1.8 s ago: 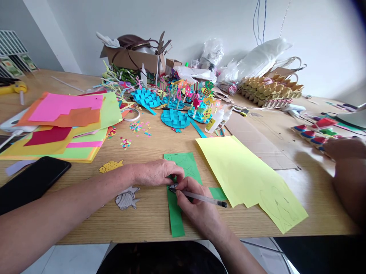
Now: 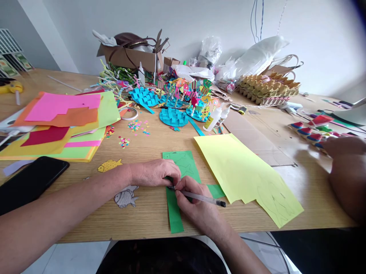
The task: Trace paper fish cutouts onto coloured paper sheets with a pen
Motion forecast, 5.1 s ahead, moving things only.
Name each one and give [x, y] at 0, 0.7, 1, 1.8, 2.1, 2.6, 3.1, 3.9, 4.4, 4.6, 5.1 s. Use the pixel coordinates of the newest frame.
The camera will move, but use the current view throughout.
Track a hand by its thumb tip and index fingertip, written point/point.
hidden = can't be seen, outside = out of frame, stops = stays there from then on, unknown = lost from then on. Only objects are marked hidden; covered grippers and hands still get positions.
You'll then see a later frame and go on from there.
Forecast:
clear pen with black end: [198, 196] [203, 197] [210, 200] [204, 200] [208, 200] [211, 198] [208, 199] [210, 199] [211, 194] [211, 196] [213, 197]
left hand: [175, 186]/[174, 192] [174, 186]/[173, 190] [176, 188]/[175, 191] [178, 189]/[174, 192] [178, 189]/[173, 191] [177, 187]/[175, 192] [179, 186]/[176, 193] [180, 186]/[175, 192] [181, 184]/[176, 193] stops
right hand: [180, 191]/[178, 194] [184, 193]/[183, 197] [187, 193]/[187, 197] [184, 195]/[184, 199] [188, 193]/[188, 198] [190, 193]/[193, 199] [189, 195]/[190, 199] [191, 194]/[194, 200] stops

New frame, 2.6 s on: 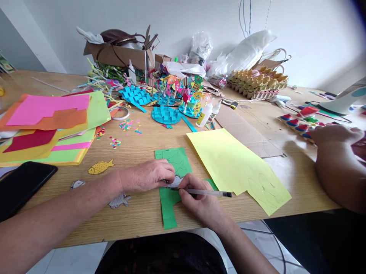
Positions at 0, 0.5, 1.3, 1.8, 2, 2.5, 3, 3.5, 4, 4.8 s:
clear pen with black end: [202, 192] [199, 193] [202, 194] [202, 189] [202, 190] [204, 191] [204, 189] [206, 186] [206, 188] [208, 184]
left hand: [170, 184]/[167, 189] [172, 183]/[169, 190] [172, 183]/[168, 189] [173, 181]/[169, 190] [174, 181]/[171, 192] [174, 181]/[172, 193] [174, 181]/[174, 194] [174, 180]/[173, 193] [175, 181]/[180, 192] [172, 182]/[177, 193]
right hand: [182, 189]/[185, 194] [181, 191]/[182, 195] [183, 190]/[186, 195] [185, 188]/[187, 192] [185, 189]/[186, 193] [185, 190]/[187, 194] [187, 188]/[188, 192] [188, 186]/[189, 190] [188, 187]/[189, 191] [190, 186]/[191, 188]

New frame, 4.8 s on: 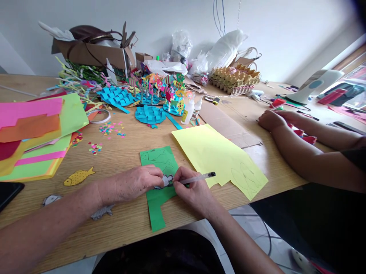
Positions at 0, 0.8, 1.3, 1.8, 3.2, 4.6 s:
left hand: [158, 182]/[164, 192] [159, 181]/[166, 191] [160, 181]/[166, 191] [161, 181]/[167, 191] [161, 182]/[166, 190] [155, 181]/[170, 186]
right hand: [177, 184]/[177, 185] [180, 182]/[179, 185] [180, 183]/[180, 186] [180, 184]/[180, 187] [178, 182]/[178, 184] [184, 181]/[183, 183]

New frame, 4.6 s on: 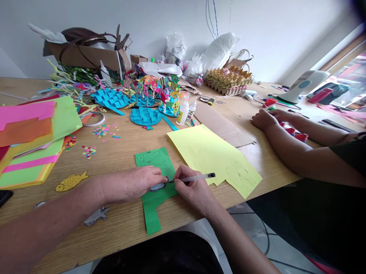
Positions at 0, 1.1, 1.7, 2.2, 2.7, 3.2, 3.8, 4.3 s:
clear pen with black end: [192, 178] [191, 177] [189, 175] [189, 174] [185, 172] [186, 175] [186, 179] [184, 178]
right hand: [179, 182]/[178, 185] [178, 178]/[178, 180] [177, 177]/[176, 180] [176, 177]/[175, 179] [173, 178]/[171, 179] stops

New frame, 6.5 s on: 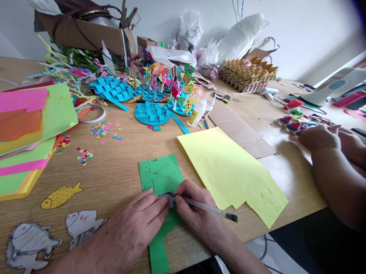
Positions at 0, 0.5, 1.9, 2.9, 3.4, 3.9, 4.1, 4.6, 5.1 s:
clear pen with black end: [204, 206] [201, 201] [199, 201] [192, 196] [190, 193] stops
left hand: [152, 218]/[176, 207] [157, 217]/[175, 207] [155, 215]/[170, 208] [144, 230]/[169, 215] [145, 227]/[167, 210] [147, 223]/[168, 209] stops
right hand: [178, 196]/[178, 204] [176, 196]/[177, 203] [174, 196]/[175, 202] [171, 196]/[169, 201] stops

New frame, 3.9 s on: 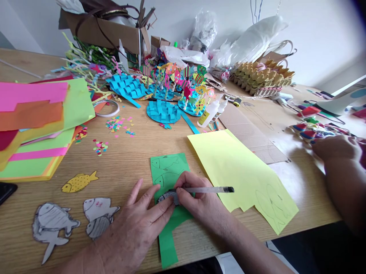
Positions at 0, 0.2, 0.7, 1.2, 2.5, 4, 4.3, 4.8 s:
clear pen with black end: [201, 190] [201, 191] [201, 191] [201, 190] [198, 192] [188, 188] [207, 197] [199, 212]
left hand: [157, 215]/[177, 205] [157, 215]/[176, 204] [157, 213]/[177, 205] [159, 214]/[176, 205] [159, 215]/[178, 207] [167, 218]/[177, 207] [161, 217]/[177, 205] [162, 216]/[177, 206]
right hand: [181, 191]/[179, 194] [181, 192]/[180, 195] [180, 192]/[180, 196] [181, 191]/[180, 196] [178, 193]/[177, 197] [168, 197]/[167, 200] [178, 187]/[177, 191] [180, 193]/[177, 196]

